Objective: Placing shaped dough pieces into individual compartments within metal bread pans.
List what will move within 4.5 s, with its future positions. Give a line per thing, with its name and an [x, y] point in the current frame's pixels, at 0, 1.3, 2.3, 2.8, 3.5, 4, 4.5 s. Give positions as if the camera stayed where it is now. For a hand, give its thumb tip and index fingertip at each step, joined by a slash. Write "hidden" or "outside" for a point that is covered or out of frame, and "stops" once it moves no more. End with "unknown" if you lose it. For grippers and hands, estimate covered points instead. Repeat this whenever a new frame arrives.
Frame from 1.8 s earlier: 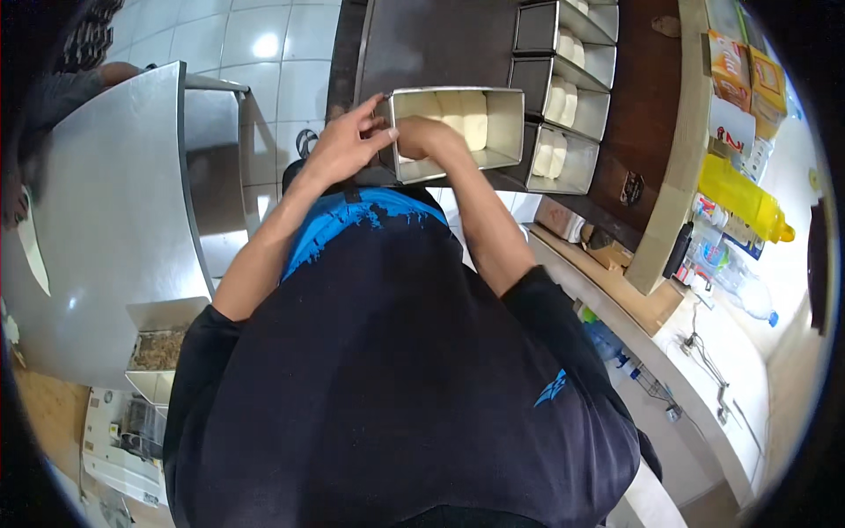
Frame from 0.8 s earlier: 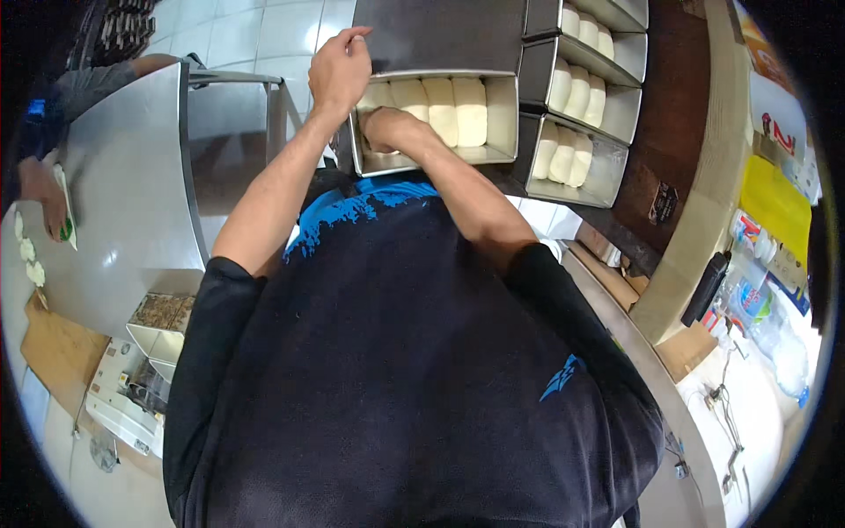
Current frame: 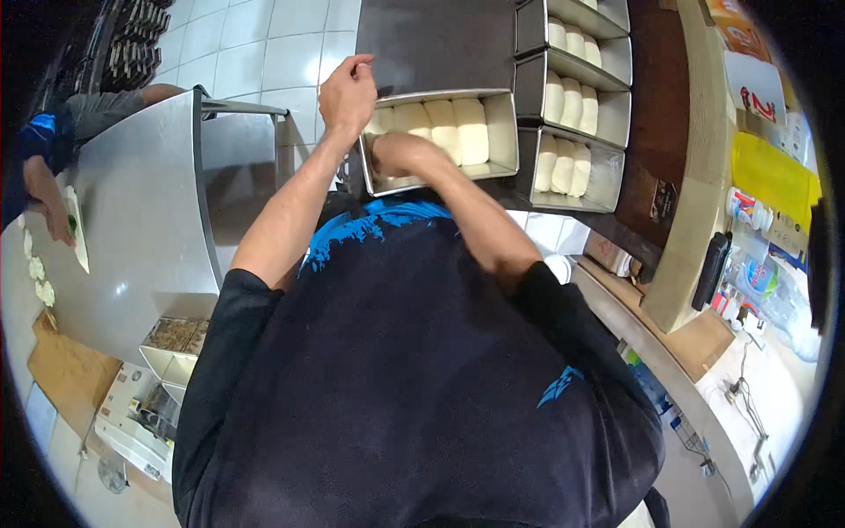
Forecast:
left hand: [359, 68]/[367, 60] [378, 71]/[376, 66] stops
right hand: [391, 172]/[396, 176] [429, 156]/[425, 159] [410, 142]/[408, 145] [408, 146]/[408, 149] [428, 169]/[427, 171] [421, 152]/[423, 158] [419, 143]/[413, 146]

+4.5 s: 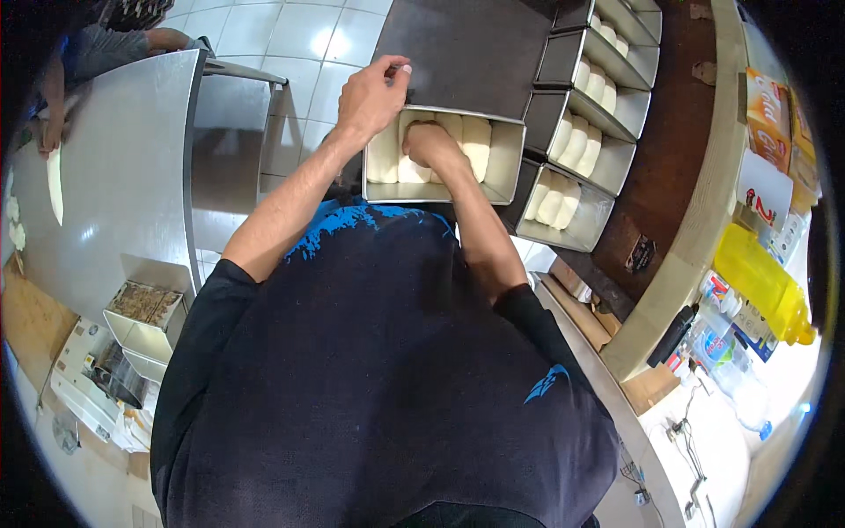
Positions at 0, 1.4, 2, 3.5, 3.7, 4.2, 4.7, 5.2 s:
right hand: [421, 150]/[414, 151] [418, 158]/[420, 164] [451, 175]/[454, 180] [432, 136]/[434, 140] [438, 151]/[440, 155] [446, 174]/[446, 177] [444, 169]/[445, 172] [445, 160]/[445, 161]

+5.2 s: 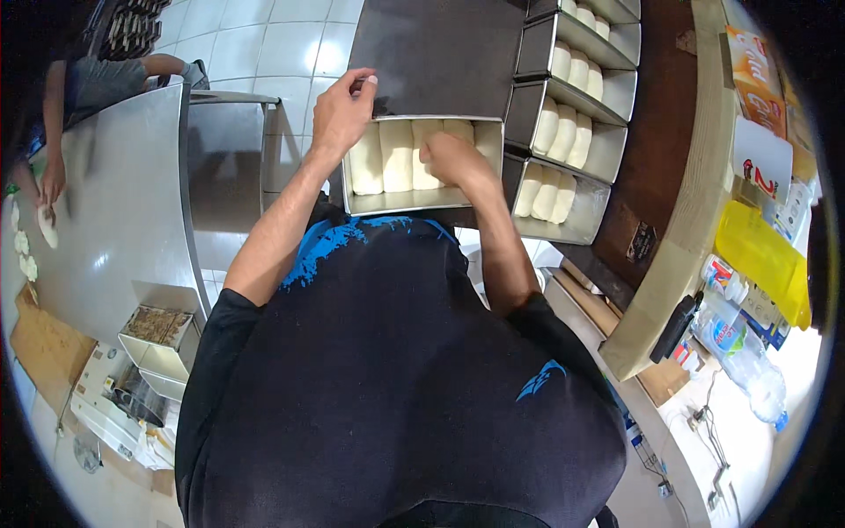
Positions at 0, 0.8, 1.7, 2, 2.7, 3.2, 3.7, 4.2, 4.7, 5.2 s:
metal loaf pan with four dough rolls: [424, 164] [424, 160] [423, 163] [423, 165] [425, 156] [430, 157] [424, 152] [431, 105] [445, 123] [443, 139]
right hand: [432, 165]/[433, 165] [413, 142]/[415, 141] [425, 173]/[428, 174] [444, 180]/[445, 181] [370, 155]/[372, 151] [365, 151]/[370, 149] [483, 230]/[481, 225] [481, 202]/[478, 197] [431, 146]/[425, 141] [388, 158]/[389, 156]

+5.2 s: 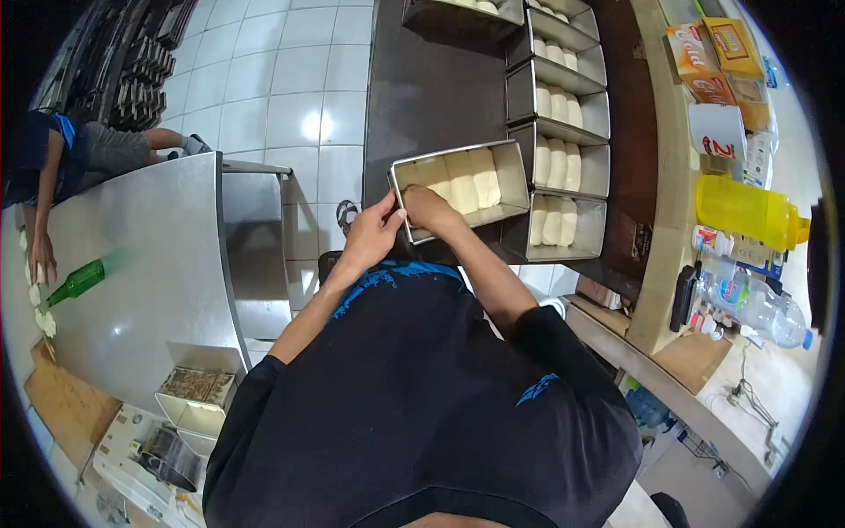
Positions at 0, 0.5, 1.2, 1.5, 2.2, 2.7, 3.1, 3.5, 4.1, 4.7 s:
metal loaf pan with four dough rolls: [459, 189] [458, 188] [458, 191] [459, 185] [429, 187] [442, 193] [428, 182] stops
left hand: [396, 218]/[394, 196] [396, 218]/[394, 194] [394, 211]/[389, 185] [396, 195]/[385, 161] [405, 220]/[390, 197] [452, 123]/[447, 107] [418, 98]/[416, 108] [401, 85]/[407, 98] stops
right hand: [411, 213]/[411, 212] [410, 199]/[414, 200] [411, 214]/[413, 213] [417, 211]/[416, 212] [451, 215]/[444, 211] [446, 226]/[443, 225] [467, 187]/[458, 187] [428, 177]/[428, 176] [414, 185]/[417, 187] [408, 189]/[412, 197]

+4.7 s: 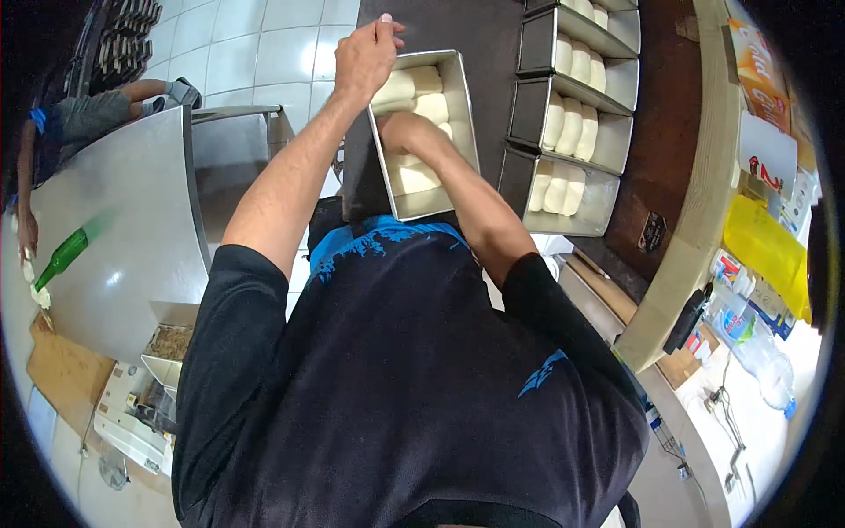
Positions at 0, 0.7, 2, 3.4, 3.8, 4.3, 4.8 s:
left hand: [385, 25]/[400, 40] [374, 21]/[399, 39] [368, 10]/[382, 29] [372, 18]/[386, 38] [373, 12]/[385, 30] [366, 13]/[373, 33] [367, 15]/[366, 37]
right hand: [395, 138]/[399, 146] [395, 113]/[391, 114] [401, 98]/[404, 99] [413, 135]/[413, 134] [392, 130]/[392, 129] [405, 131]/[404, 132] [413, 123]/[419, 128]

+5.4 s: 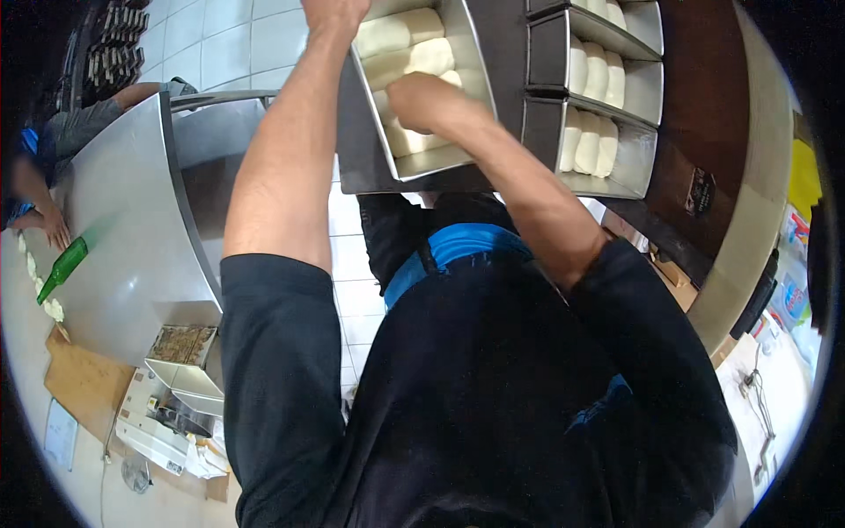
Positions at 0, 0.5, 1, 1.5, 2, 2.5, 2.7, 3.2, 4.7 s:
left hand: outside/[338, 1] outside outside outside outside outside outside outside outside
right hand: [415, 113]/[417, 118] [399, 110]/[400, 118] [403, 97]/[400, 99] [400, 101]/[402, 106] [446, 106]/[449, 112] [452, 119]/[453, 128] [445, 125]/[446, 137] [419, 134]/[419, 143] [460, 115]/[459, 119]

